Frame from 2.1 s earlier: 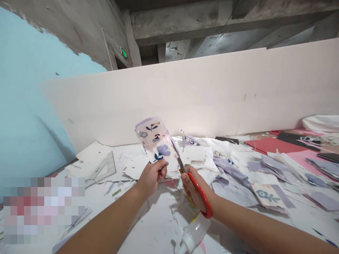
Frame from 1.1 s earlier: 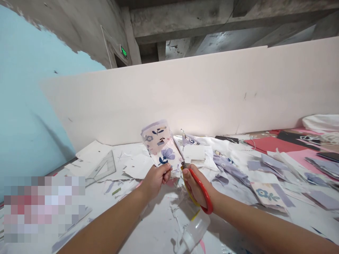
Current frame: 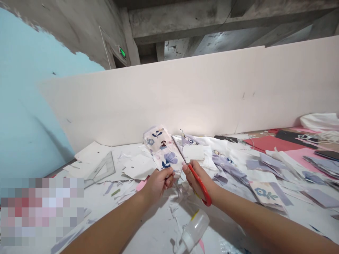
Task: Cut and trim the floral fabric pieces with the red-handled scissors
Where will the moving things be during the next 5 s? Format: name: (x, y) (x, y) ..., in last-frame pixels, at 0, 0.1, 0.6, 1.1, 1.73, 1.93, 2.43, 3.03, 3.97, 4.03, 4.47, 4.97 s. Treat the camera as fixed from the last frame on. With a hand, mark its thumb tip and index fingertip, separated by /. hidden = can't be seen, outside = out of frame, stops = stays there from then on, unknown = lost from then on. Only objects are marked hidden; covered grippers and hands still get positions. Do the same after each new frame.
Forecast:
floral fabric piece: (163, 150) (165, 151) (166, 153) (161, 156) (160, 158) (161, 158) (162, 158) (161, 158) (165, 162) (165, 162) (168, 164) (168, 164)
left hand: (173, 167)/(167, 182) (173, 168)/(167, 181) (163, 157)/(171, 159) (162, 156)/(162, 150) (158, 153)/(161, 150) (159, 153)/(162, 150) (160, 153)/(163, 152) (161, 154)/(164, 151) (163, 155)/(166, 153) (163, 155)/(166, 154) (165, 158)/(170, 159) (165, 157)/(169, 156)

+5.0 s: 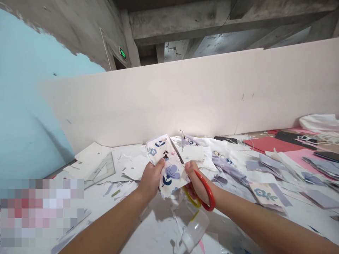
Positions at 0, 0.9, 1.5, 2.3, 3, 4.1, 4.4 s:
floral fabric piece: (167, 165) (171, 168) (165, 164) (163, 163) (171, 173) stops
red-handled scissors: (192, 175) (190, 174) (189, 174) (189, 174) (190, 171) (187, 169) (187, 170)
left hand: (165, 158)/(169, 157) (169, 160)/(170, 157) (163, 158)/(166, 158) (161, 159)/(162, 156) (169, 165)/(172, 165) stops

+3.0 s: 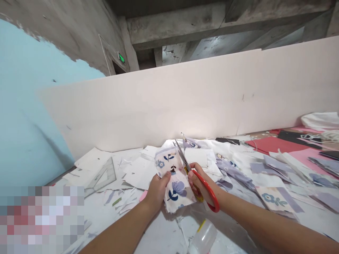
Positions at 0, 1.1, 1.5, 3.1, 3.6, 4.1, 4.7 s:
floral fabric piece: (174, 179) (173, 179) (174, 179) (171, 171) (160, 159) (182, 181) (179, 176)
red-handled scissors: (193, 177) (191, 175) (191, 175) hidden (197, 170) (199, 166) (204, 165)
left hand: (171, 171)/(174, 171) (170, 169)/(173, 169) (170, 169)/(173, 168) (162, 167)/(166, 167) (165, 167)/(164, 161) (168, 168)/(168, 161) (171, 171)/(172, 168)

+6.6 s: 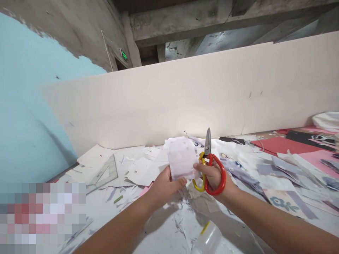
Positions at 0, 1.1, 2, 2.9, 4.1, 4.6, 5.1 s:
floral fabric piece: (182, 159) (156, 147) (157, 145) (162, 148) (165, 150) (166, 152) (167, 152)
red-handled scissors: (208, 162) (193, 172) (193, 180) (194, 180) stops
left hand: (185, 176)/(185, 172) (158, 154)/(156, 154) (161, 154)/(162, 154) (166, 158)/(166, 159) (170, 161)/(172, 163) (172, 164)/(173, 167) (173, 165)/(174, 171)
right hand: (193, 163)/(199, 162) (184, 182)/(192, 175) (191, 179)/(194, 182) (190, 177)/(195, 182) (189, 177)/(192, 183) (192, 173)/(194, 181) (192, 173)/(193, 178)

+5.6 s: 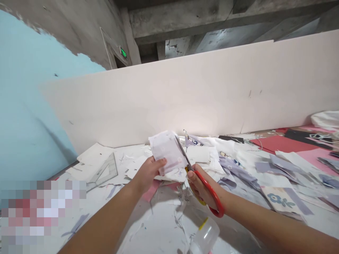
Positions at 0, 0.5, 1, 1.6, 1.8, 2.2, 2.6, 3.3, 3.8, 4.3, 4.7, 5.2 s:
floral fabric piece: (167, 152) (165, 157) (165, 156) (164, 156) (164, 155) (166, 159) (165, 157) (164, 158) (154, 143) (187, 191) (181, 189) (177, 175)
red-handled scissors: (194, 174) (194, 178) (194, 178) (195, 180) (193, 179) (194, 181) (195, 179) (194, 179) (194, 177) (196, 177) (198, 177) (203, 174)
left hand: (168, 158)/(173, 158) (169, 156)/(171, 150) (170, 157)/(174, 153) (168, 157)/(170, 150) (168, 157)/(169, 148) (168, 157)/(169, 148) (169, 158)/(171, 150) (164, 155)/(166, 148) (160, 160)/(162, 153) (170, 179)/(179, 176) (163, 161)/(164, 155) (177, 174)/(179, 171)
right hand: (187, 171)/(193, 180) (191, 169)/(193, 181) (189, 170)/(192, 184) (193, 169)/(191, 179) (186, 171)/(189, 178) (188, 169)/(192, 181) (191, 168)/(190, 179) (190, 168)/(189, 180) (192, 165)/(192, 182) unknown

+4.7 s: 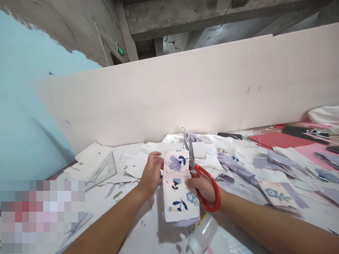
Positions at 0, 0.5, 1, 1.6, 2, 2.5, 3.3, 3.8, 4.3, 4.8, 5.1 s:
floral fabric piece: (180, 186) (176, 173) (157, 150) (151, 144) (152, 145) (150, 144) (148, 145) (150, 144) stops
red-handled scissors: (197, 174) (201, 171) (193, 174) (188, 176) (187, 177) (187, 177) (187, 177) (188, 179) stops
left hand: (161, 159)/(163, 152) (176, 172)/(178, 168) (155, 148)/(161, 150) (148, 143)/(151, 142) (149, 144)/(151, 143) (148, 143)/(150, 141) (148, 142)/(149, 138) (148, 142)/(151, 141) (150, 143)/(154, 143) stops
right hand: (185, 182)/(185, 177) (190, 169)/(197, 169) (186, 173)/(190, 173) (186, 174)/(189, 175) (184, 176)/(187, 177) (183, 175)/(188, 178) (180, 176)/(188, 179) (185, 176)/(187, 179) (187, 174)/(185, 180) (188, 174)/(186, 179) (185, 173)/(186, 181)

